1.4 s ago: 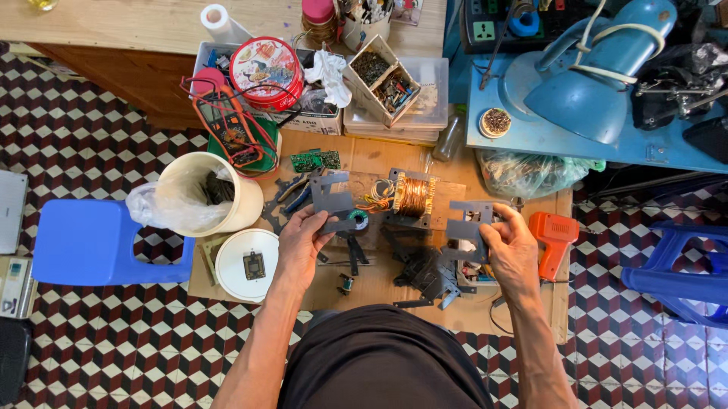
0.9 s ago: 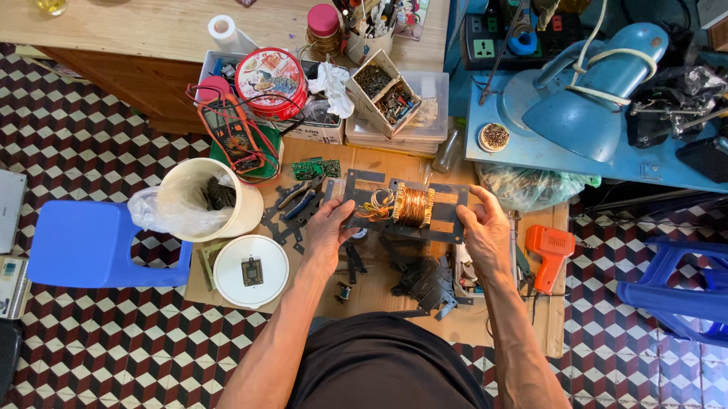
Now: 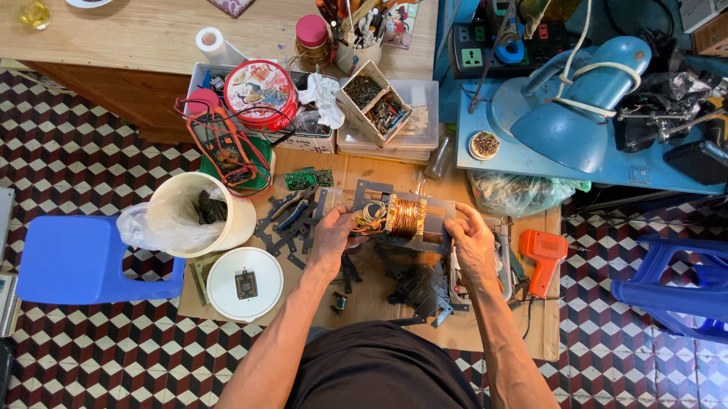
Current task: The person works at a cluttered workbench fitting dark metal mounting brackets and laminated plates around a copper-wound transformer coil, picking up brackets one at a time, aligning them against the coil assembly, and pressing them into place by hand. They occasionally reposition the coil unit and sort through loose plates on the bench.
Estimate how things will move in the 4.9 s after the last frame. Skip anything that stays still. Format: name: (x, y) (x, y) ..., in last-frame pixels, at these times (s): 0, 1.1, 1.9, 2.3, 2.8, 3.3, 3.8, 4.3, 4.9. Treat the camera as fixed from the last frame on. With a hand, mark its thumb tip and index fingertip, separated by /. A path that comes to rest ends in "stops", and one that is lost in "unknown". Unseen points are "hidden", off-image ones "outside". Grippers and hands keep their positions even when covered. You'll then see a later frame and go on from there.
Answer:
dark E-shaped metal plate: hidden hidden hidden hidden hidden hidden (409, 303) (396, 284) (317, 249)
dark E-shaped metal plate: hidden hidden hidden hidden hidden hidden (444, 313) (464, 280) (435, 221)
left hand: (360, 212)/(360, 211) (355, 216)/(354, 214) (374, 228)/(372, 222) (379, 238)/(378, 239) (374, 243)/(374, 241) (394, 315)/(384, 302) (397, 301)/(390, 299) (375, 272)/(372, 267) (306, 247)/(299, 234)
right hand: (448, 221)/(455, 204) (429, 229)/(430, 212) (427, 230)/(429, 215) (427, 232)/(425, 220) (443, 293)/(440, 288) (425, 331)/(438, 312) (451, 325)/(452, 328) (473, 291)/(468, 285) (451, 224)/(444, 220)

